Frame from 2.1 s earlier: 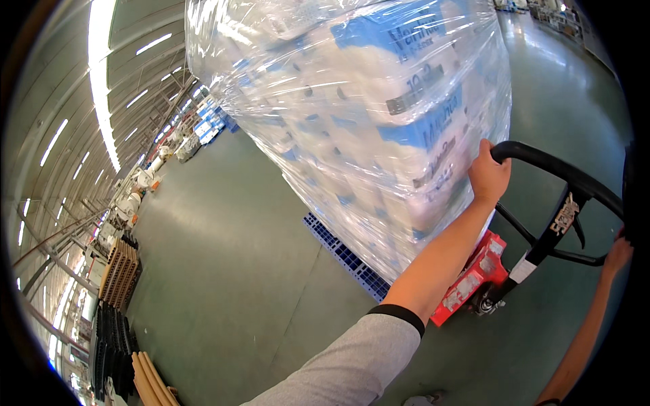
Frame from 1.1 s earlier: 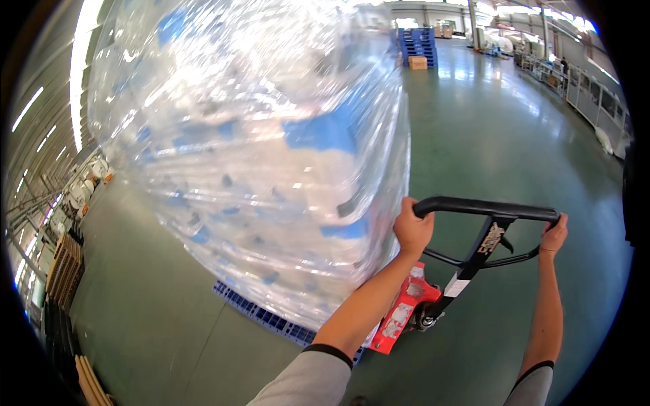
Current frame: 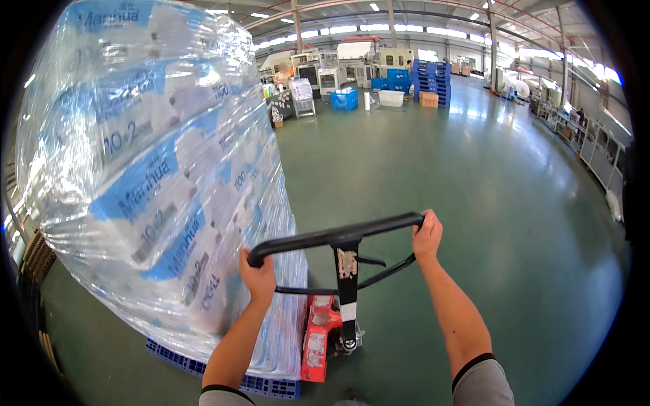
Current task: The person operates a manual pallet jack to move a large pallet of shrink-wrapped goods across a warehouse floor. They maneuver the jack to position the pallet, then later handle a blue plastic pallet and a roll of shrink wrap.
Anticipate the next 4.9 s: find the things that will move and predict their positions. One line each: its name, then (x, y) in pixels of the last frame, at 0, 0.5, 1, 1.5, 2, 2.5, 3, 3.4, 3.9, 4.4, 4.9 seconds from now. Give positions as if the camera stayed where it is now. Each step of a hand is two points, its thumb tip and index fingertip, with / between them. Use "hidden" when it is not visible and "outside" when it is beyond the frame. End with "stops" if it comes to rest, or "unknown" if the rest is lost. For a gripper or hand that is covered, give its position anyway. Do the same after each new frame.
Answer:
red manual pallet jack with black handle: (346, 308) (355, 285) (364, 263) (363, 249) (353, 235) (347, 218) (332, 205) (325, 208) (333, 218) (340, 235) (346, 223)
blue pallet of shrink-wrapped tissue packs: (173, 193) (148, 183) (175, 175) (203, 167) (193, 153) (207, 149) (200, 139) (201, 153) (253, 192) (239, 200) (230, 158)
left hand: (265, 254)/(258, 258) (274, 274)/(265, 278) (273, 317)/(248, 332) (269, 324)/(249, 336) (276, 320)/(261, 338) (307, 281)/(299, 289) (335, 250)/(331, 261) (350, 250)/(347, 256) (341, 232)/(348, 236) (329, 231)/(337, 240) (345, 263)/(340, 265)
right hand: (431, 212)/(420, 222) (401, 183)/(392, 193) (353, 171)/(345, 182) (337, 170)/(332, 179) (326, 168)/(321, 178) (298, 160)/(292, 171) (271, 168)/(267, 180) (252, 178)/(251, 189) (243, 180)/(242, 187) (252, 160)/(252, 178) (272, 181)/(273, 181)

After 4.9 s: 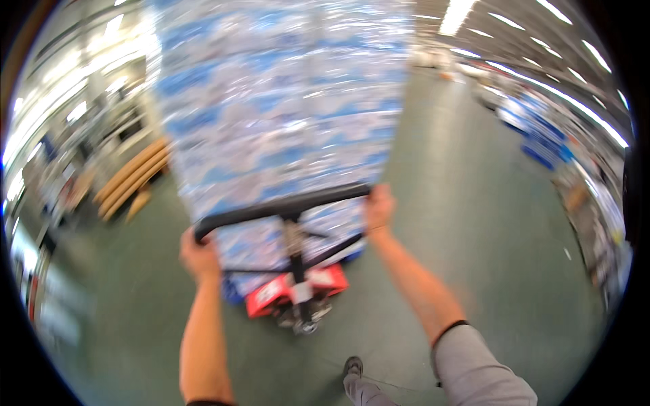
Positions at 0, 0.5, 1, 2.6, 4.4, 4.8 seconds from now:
red manual pallet jack with black handle: (300, 284) (312, 281) (313, 280) (400, 280) (478, 234) (478, 230)
blue pallet of shrink-wrapped tissue packs: (279, 122) (332, 102) (311, 94) (398, 95) (507, 141) (506, 151)
left hand: (204, 235)/(202, 230) (197, 222)/(192, 217) (216, 210)/(212, 208) (266, 223)/(255, 228) (460, 260)/(465, 266) (467, 259)/(471, 268)
right hand: (368, 196)/(371, 198) (363, 202)/(354, 217) (382, 209)/(368, 222) (442, 212)/(431, 224) (462, 166)/(451, 180) (461, 166)/(448, 182)

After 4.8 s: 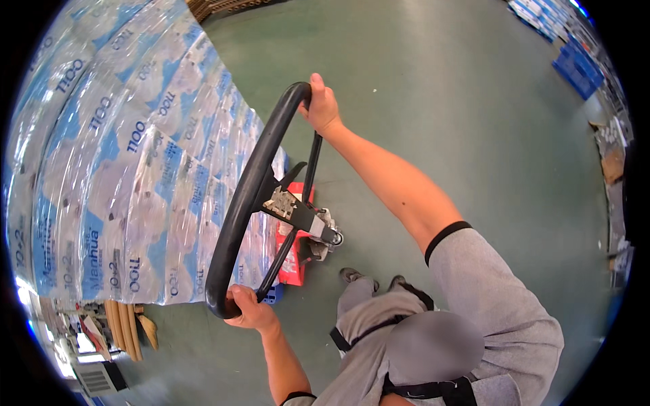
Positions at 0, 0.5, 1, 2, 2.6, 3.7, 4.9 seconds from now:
red manual pallet jack with black handle: (308, 223) (312, 223) (307, 187) (324, 171) (338, 209) (406, 278) hidden
blue pallet of shrink-wrapped tissue packs: (127, 167) (149, 105) (146, 70) (163, 58) (168, 65) (174, 138) (174, 138)
right hand: (314, 76)/(299, 107) (294, 102)/(300, 103) (312, 91)/(301, 120) (368, 111)/(344, 130) (365, 108)/(346, 132) (436, 194)/(421, 201) (481, 363)/(474, 370)

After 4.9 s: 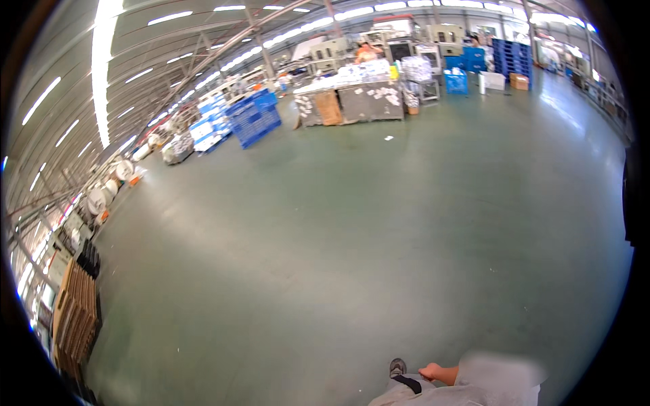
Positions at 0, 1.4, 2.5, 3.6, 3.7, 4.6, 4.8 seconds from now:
left hand: outside outside (268, 321)/(261, 342) unknown
right hand: (417, 372)/(424, 379) (375, 245)/(377, 248) (434, 284)/(435, 290) (535, 277)/(534, 280) (537, 258)/(536, 261) (529, 85)/(525, 84) (536, 86)/(532, 84)

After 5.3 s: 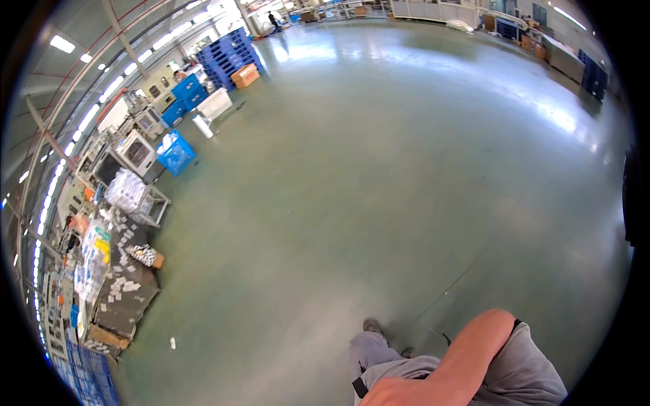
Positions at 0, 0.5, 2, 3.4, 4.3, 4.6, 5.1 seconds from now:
red manual pallet jack with black handle: hidden hidden (330, 114) (345, 34) outside outside outside
left hand: outside (285, 225)/(294, 235) (340, 116)/(345, 119) (355, 43)/(359, 45) outside outside outside
right hand: outside (313, 134)/(292, 136) (394, 50)/(394, 52) (364, 29)/(363, 32) outside outside outside

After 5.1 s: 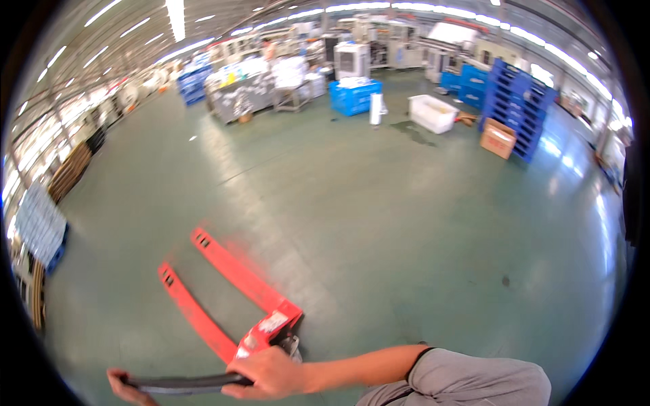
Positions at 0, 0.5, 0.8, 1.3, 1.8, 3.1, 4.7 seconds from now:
red manual pallet jack with black handle: (259, 330) (341, 336) (328, 288) (340, 274) (361, 282) hidden hidden
right hand: (231, 391)/(236, 377) (331, 375)/(331, 367) (447, 329)/(446, 332) (468, 326)/(464, 328) (472, 299)/(472, 299) (509, 199)/(509, 201) (546, 109)/(545, 112)

